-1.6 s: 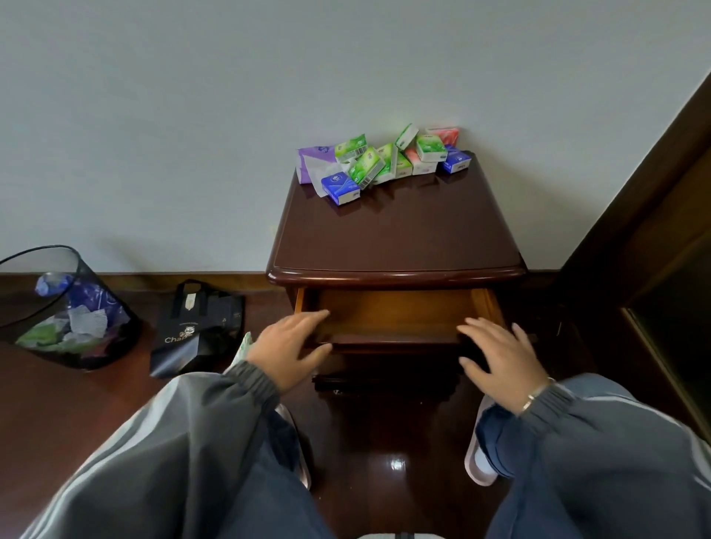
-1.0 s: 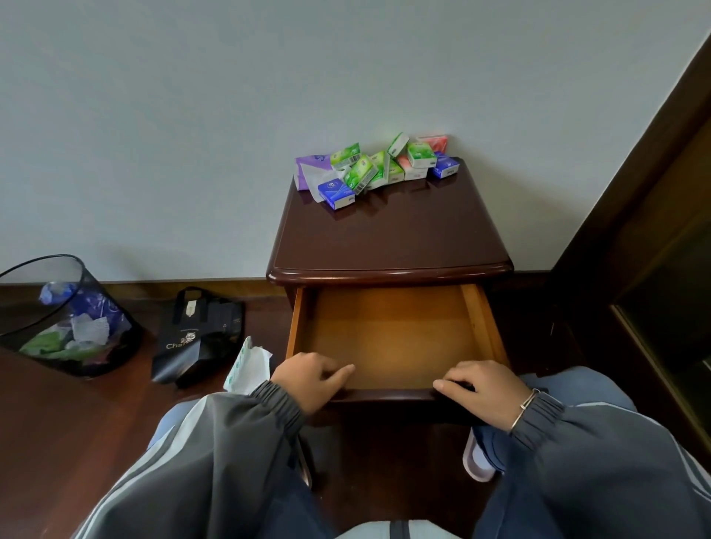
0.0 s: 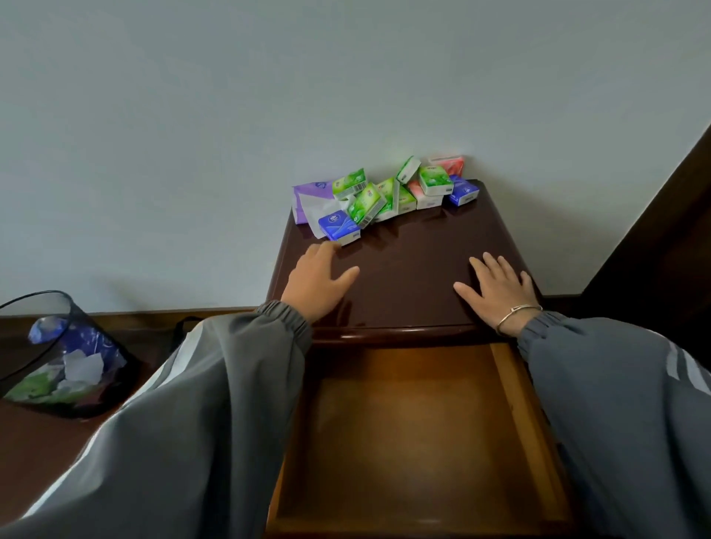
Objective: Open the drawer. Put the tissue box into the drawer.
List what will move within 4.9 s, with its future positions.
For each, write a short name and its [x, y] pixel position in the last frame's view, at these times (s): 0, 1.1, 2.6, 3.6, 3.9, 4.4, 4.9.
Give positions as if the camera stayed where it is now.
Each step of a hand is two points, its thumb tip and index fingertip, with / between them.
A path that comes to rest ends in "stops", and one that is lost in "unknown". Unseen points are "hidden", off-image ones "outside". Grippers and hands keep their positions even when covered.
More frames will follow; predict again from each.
pair of green tissue packs: [370, 203] [400, 194] [310, 256] [306, 258] [319, 352] [351, 429] [349, 446]
pair of green tissue packs: [434, 180] [434, 180] [407, 190] [412, 212] [411, 350] [399, 423] [402, 428]
left hand: [357, 267]/[341, 245] [413, 209]/[385, 202] [325, 267]/[298, 258] [319, 271]/[293, 247] [333, 372]/[314, 310] [369, 437]/[336, 411] [367, 421]/[340, 398]
right hand: [457, 282]/[473, 259] [456, 280]/[469, 254] [405, 201]/[424, 180] [405, 224]/[433, 199] [401, 368]/[417, 320] [387, 453]/[412, 393] [380, 416]/[419, 391]

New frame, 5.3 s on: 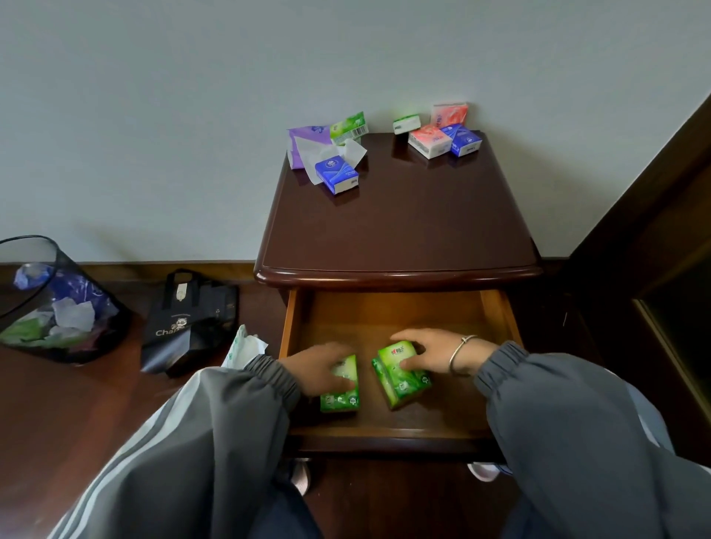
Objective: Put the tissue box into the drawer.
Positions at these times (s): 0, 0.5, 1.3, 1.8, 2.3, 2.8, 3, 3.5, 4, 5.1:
pair of green tissue packs: [340, 386] [314, 400] stops
pair of green tissue packs: [400, 373] [358, 400] [346, 401] stops
green tissue pack: [349, 128] [349, 128] [349, 128] [349, 128] [353, 126] [358, 106] [354, 107] [265, 166] [293, 172] [319, 178]
green tissue pack: [407, 123] [407, 123] [407, 123] [407, 123] [407, 123] [412, 101] [387, 91] [292, 158] [320, 168] [347, 172]
blue tissue pack: [337, 173] [337, 173] [337, 173] [337, 173] [337, 173] [337, 173] [337, 173] [336, 171] [421, 128] [459, 137]
blue tissue pack: [462, 140] [462, 140] [462, 140] [462, 140] [462, 140] [462, 140] [462, 140] [462, 140] hidden [476, 130]
left hand: [355, 381]/[356, 345] [332, 399]/[339, 360] [319, 350]/[331, 326] [339, 179]/[328, 155] [361, 140]/[347, 117] [374, 115]/[351, 106] [358, 85]/[376, 103] [286, 142]/[296, 147] [315, 151]/[324, 154] [337, 156]/[345, 161]
right hand: [397, 362]/[387, 334] [353, 393]/[362, 381] [359, 355]/[365, 331] [466, 174]/[471, 162] [411, 133]/[414, 102] [416, 107]/[416, 95] [393, 110]/[396, 87] [334, 165]/[353, 148] [418, 143]/[433, 122] [459, 150]/[492, 123]

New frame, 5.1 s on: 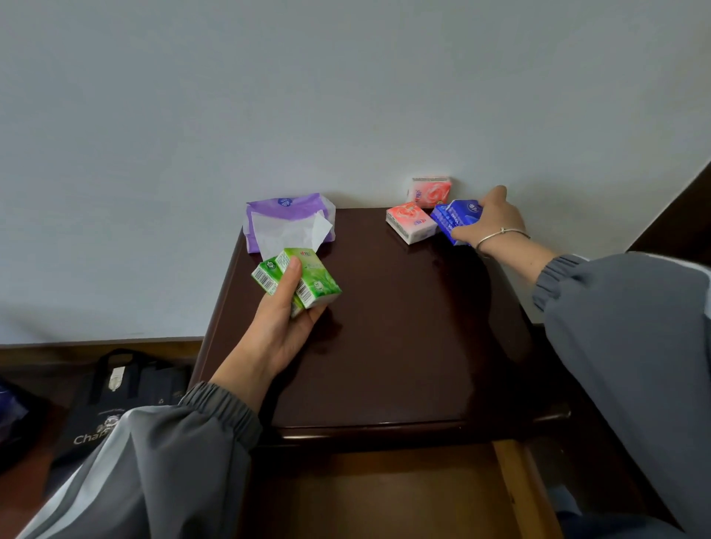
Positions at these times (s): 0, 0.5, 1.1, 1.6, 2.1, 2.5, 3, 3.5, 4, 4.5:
green tissue pack: [274, 281] [224, 470] outside outside outside outside outside hidden hidden hidden
green tissue pack: [311, 278] [287, 457] outside outside outside outside outside outside outside outside
blue tissue pack: [449, 221] [412, 531] outside outside outside stops
blue tissue pack: [468, 212] [468, 536] outside outside hidden hidden hidden hidden hidden hidden
left hand: [298, 259]/[310, 256] [288, 458]/[308, 424] outside/[274, 524] outside/[276, 520] outside/[294, 528] outside outside outside/[244, 528] outside/[240, 523] [258, 361]/[249, 321]
right hand: [449, 234]/[485, 204] outside/[459, 497] outside/[396, 528] outside/[364, 502] outside outside outside/[414, 522] outside outside [476, 344]/[469, 326]

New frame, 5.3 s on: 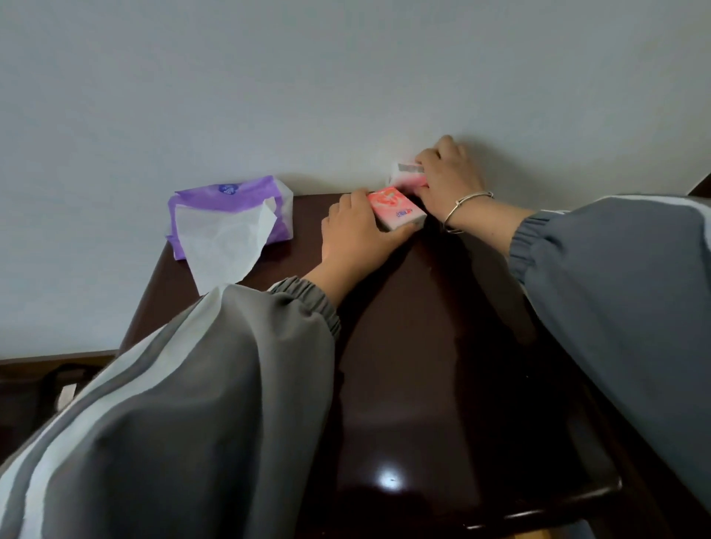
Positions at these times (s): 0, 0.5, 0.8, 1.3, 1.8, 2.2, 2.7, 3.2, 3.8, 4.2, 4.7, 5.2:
pink tissue pack: [396, 209] [369, 302] outside hidden [455, 517] [419, 388] [417, 402] outside outside outside hidden hidden
pink tissue pack: [409, 176] [450, 320] hidden hidden [504, 522] [442, 366] [441, 385] outside outside outside outside outside
purple open tissue pack: [230, 220] [230, 220] [230, 220] [230, 220] [230, 220] [232, 219] [140, 227] outside outside outside outside outside
left hand: [419, 221]/[370, 201] [397, 365]/[379, 249] outside unknown
right hand: [417, 186]/[423, 158] [450, 318]/[444, 284] outside unknown

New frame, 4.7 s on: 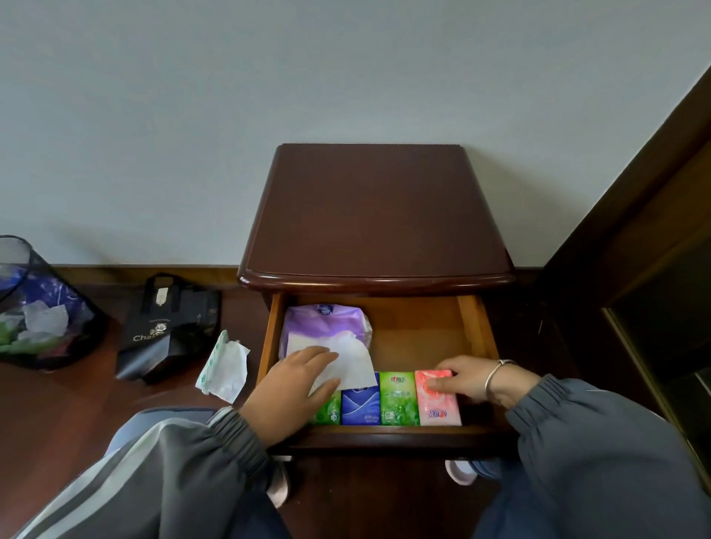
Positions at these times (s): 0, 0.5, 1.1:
left hand: [338, 374]/[340, 345] [349, 434]/[348, 372] [319, 454]/[310, 346]
right hand: [423, 383]/[433, 390] [424, 385]/[423, 345] [446, 460]/[422, 341]

